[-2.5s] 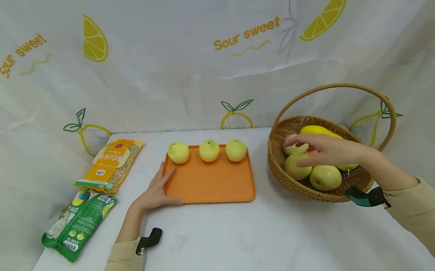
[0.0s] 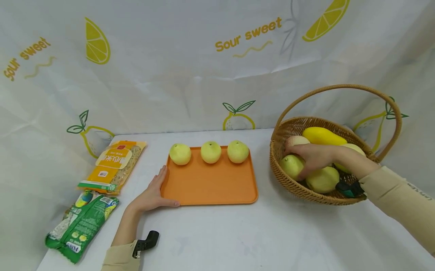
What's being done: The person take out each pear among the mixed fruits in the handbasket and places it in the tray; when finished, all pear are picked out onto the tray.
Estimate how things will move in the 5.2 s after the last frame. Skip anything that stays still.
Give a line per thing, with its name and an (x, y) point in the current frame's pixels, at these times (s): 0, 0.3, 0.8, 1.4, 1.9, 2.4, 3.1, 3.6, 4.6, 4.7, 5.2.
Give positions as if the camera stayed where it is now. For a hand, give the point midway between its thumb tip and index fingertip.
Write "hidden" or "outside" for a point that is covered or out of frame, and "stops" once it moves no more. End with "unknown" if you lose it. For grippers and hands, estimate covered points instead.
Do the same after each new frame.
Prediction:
pale yellow-green pear: (292, 167) (294, 163) (298, 157) (301, 152) (300, 149) (288, 154) (250, 167) (230, 175) (199, 180) (196, 180) (186, 179)
right hand: (295, 169) (297, 165) (304, 154) (308, 147) (307, 146) (293, 150) (253, 168) (234, 173) (203, 178) (200, 177) (189, 177)

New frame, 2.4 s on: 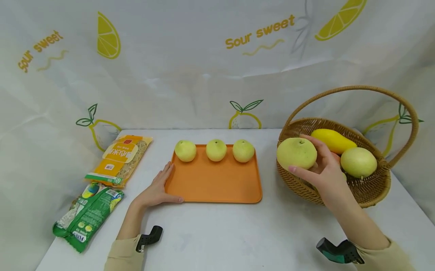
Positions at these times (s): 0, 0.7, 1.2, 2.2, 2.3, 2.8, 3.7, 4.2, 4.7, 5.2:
pale yellow-green pear: (296, 155) (256, 167) (235, 175) (204, 178) (200, 178) (190, 177) (178, 179) stops
right hand: (301, 152) (260, 168) (239, 173) (208, 176) (205, 175) (194, 175) (182, 176) (187, 178) (197, 177) (216, 180)

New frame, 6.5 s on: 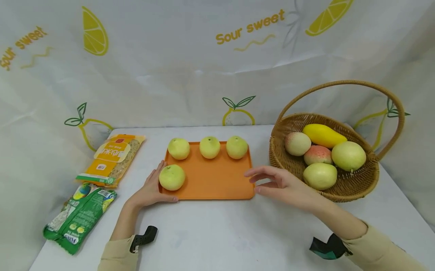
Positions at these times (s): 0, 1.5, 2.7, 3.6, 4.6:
pale yellow-green pear: (320, 176) (320, 177) (298, 175) (298, 166) (302, 146)
right hand: (256, 183) (323, 173) (303, 173) (301, 164) (307, 141)

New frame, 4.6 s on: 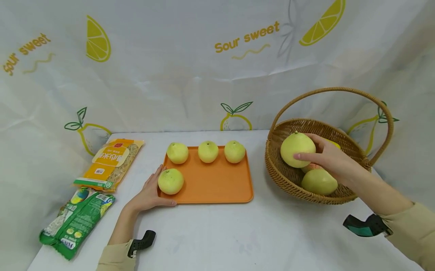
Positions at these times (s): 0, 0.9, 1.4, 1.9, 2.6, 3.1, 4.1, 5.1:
pale yellow-green pear: (298, 150) (272, 156) (253, 166) (241, 176) (229, 183) (218, 183) (204, 181) (204, 182)
right hand: (303, 145) (274, 150) (254, 162) (243, 173) (230, 180) (219, 180) (206, 178) (209, 182)

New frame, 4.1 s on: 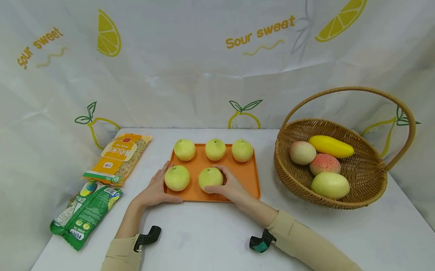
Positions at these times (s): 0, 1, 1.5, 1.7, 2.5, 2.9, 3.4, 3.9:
right hand: (213, 177) (215, 180) (220, 179) (225, 178) (246, 181) (258, 179) (278, 170) (295, 167)

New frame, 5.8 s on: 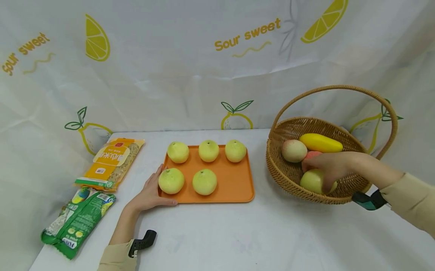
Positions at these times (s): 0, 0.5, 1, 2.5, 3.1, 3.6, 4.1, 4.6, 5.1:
pale yellow-green pear: (317, 181) (318, 182) (309, 178) (300, 158) (286, 155) (272, 159) (258, 164) (244, 177) (239, 183)
right hand: (322, 186) (319, 187) (315, 180) (309, 155) (294, 153) (278, 156) (265, 160) (250, 176) (244, 182)

